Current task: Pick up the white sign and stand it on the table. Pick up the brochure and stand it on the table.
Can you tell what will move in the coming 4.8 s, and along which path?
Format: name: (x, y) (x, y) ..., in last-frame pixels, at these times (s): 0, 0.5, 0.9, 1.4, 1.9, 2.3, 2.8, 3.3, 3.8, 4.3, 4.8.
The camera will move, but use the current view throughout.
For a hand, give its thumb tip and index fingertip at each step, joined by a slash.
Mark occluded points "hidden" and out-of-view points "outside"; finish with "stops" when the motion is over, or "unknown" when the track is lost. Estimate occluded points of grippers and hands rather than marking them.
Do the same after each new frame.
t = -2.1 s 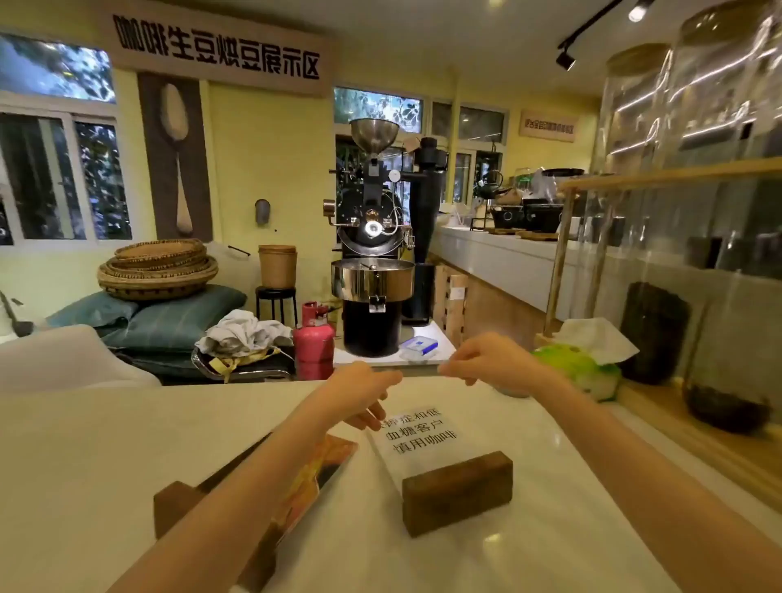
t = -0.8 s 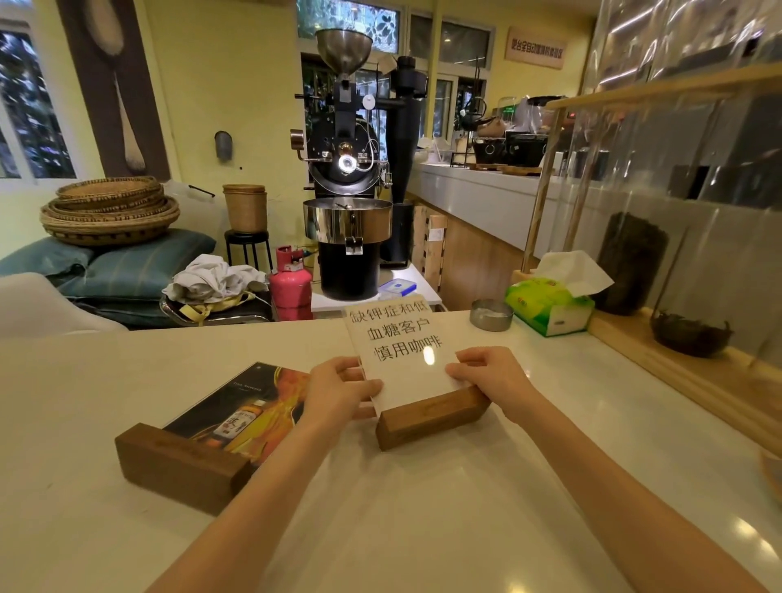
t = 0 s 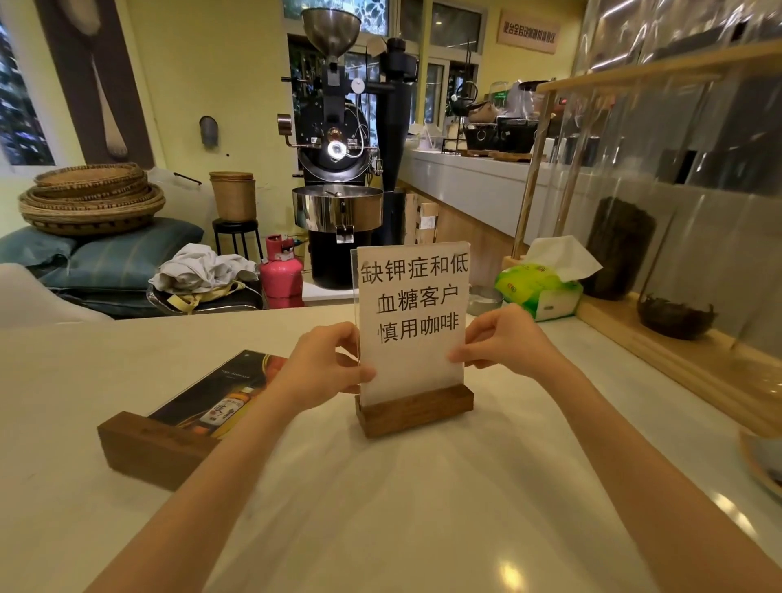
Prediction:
white text sign with wooden base: (413, 336) (423, 347) (423, 345) (428, 341) (428, 341) (428, 341) (428, 341) (428, 341) (426, 343) (425, 342) (458, 342)
whisky brochure with wooden base: (205, 410) (205, 410) (205, 410) (195, 421) (199, 420) (195, 394) (225, 375) (238, 387) (263, 380) (261, 381) (309, 357)
left hand: (372, 374)/(365, 355) (380, 386)/(387, 346) (325, 354)/(330, 334) (225, 376)/(220, 363) (202, 393)/(193, 389) (201, 374)/(197, 358) (224, 365)/(223, 343) (236, 375)/(240, 353) (270, 424)/(223, 356) (280, 424)/(226, 350) (319, 401)/(275, 329)
right hand: (450, 357)/(455, 346) (457, 368)/(457, 351) (400, 401)/(418, 415) (267, 413)/(273, 432) (246, 429)/(260, 424) (255, 399)/(275, 386) (295, 385)/(310, 360) (312, 401)/(325, 371) (450, 385)/(475, 338) (447, 375)/(453, 337) (490, 378)/(479, 342)

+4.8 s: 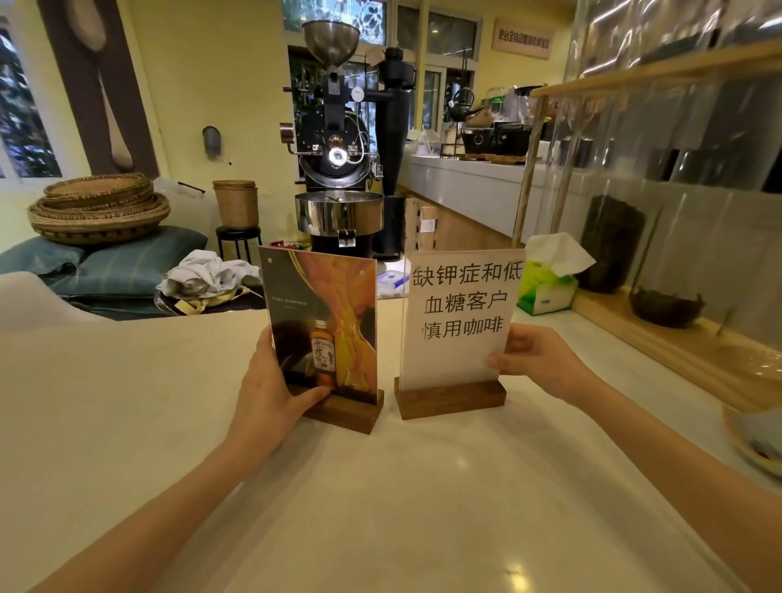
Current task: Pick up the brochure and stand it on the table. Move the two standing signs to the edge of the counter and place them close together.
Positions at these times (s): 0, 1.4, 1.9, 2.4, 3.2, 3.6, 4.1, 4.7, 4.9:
white text sign with wooden base: (459, 331) (665, 321) (701, 326) stops
whisky brochure with wooden base: (325, 339) (564, 287) (600, 285) (604, 285) (602, 280) (613, 276) (618, 275) (622, 273) (623, 270)
left hand: (331, 386)/(289, 320) (553, 324)/(529, 268) (589, 319)/(566, 265) (593, 325)/(573, 277) (590, 327)/(577, 329) (597, 324)/(585, 326) (604, 322)/(591, 322) (607, 323)/(594, 326) (605, 322)/(600, 332)
right hand: (489, 364)/(479, 331) (687, 361)/(696, 345) (721, 365)/(729, 350) (726, 337)/(751, 311) (625, 232)/(643, 247) (640, 231)/(646, 243) (650, 232)/(651, 244) (652, 229)/(664, 239) (654, 226)/(676, 245)

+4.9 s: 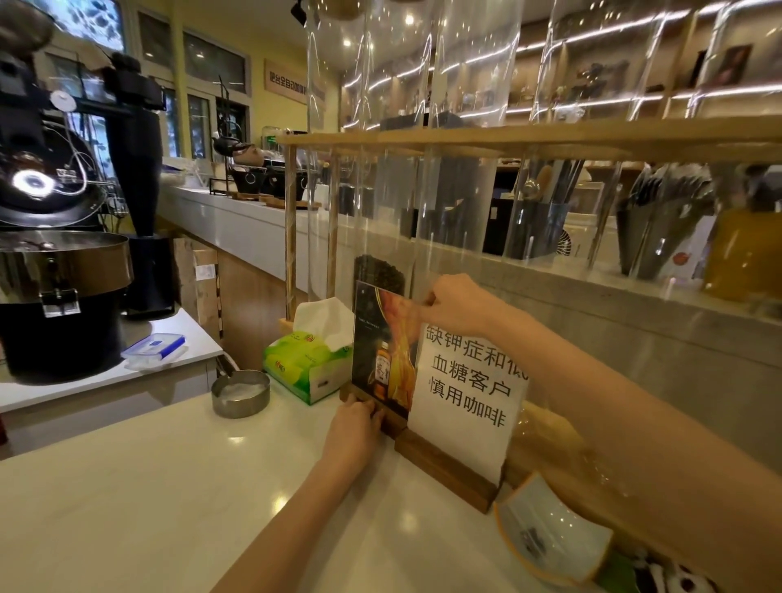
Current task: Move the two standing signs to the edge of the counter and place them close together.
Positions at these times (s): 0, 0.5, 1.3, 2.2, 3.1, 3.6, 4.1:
whisky brochure with wooden base: (385, 356) (387, 361) (387, 361) (389, 361) (388, 359) (388, 359) (365, 384)
left hand: (382, 404)/(380, 413) (418, 446)/(418, 442) (414, 459)/(416, 458) (416, 441)/(410, 422) (400, 432)/(400, 410) (392, 435)/(391, 409) (305, 404)/(299, 366)
right hand: (405, 306)/(427, 324) (452, 335)/(451, 329) (458, 330)/(459, 323) (416, 300)/(431, 307) (405, 302)/(402, 298) (398, 311)/(400, 302) (332, 337)/(339, 314)

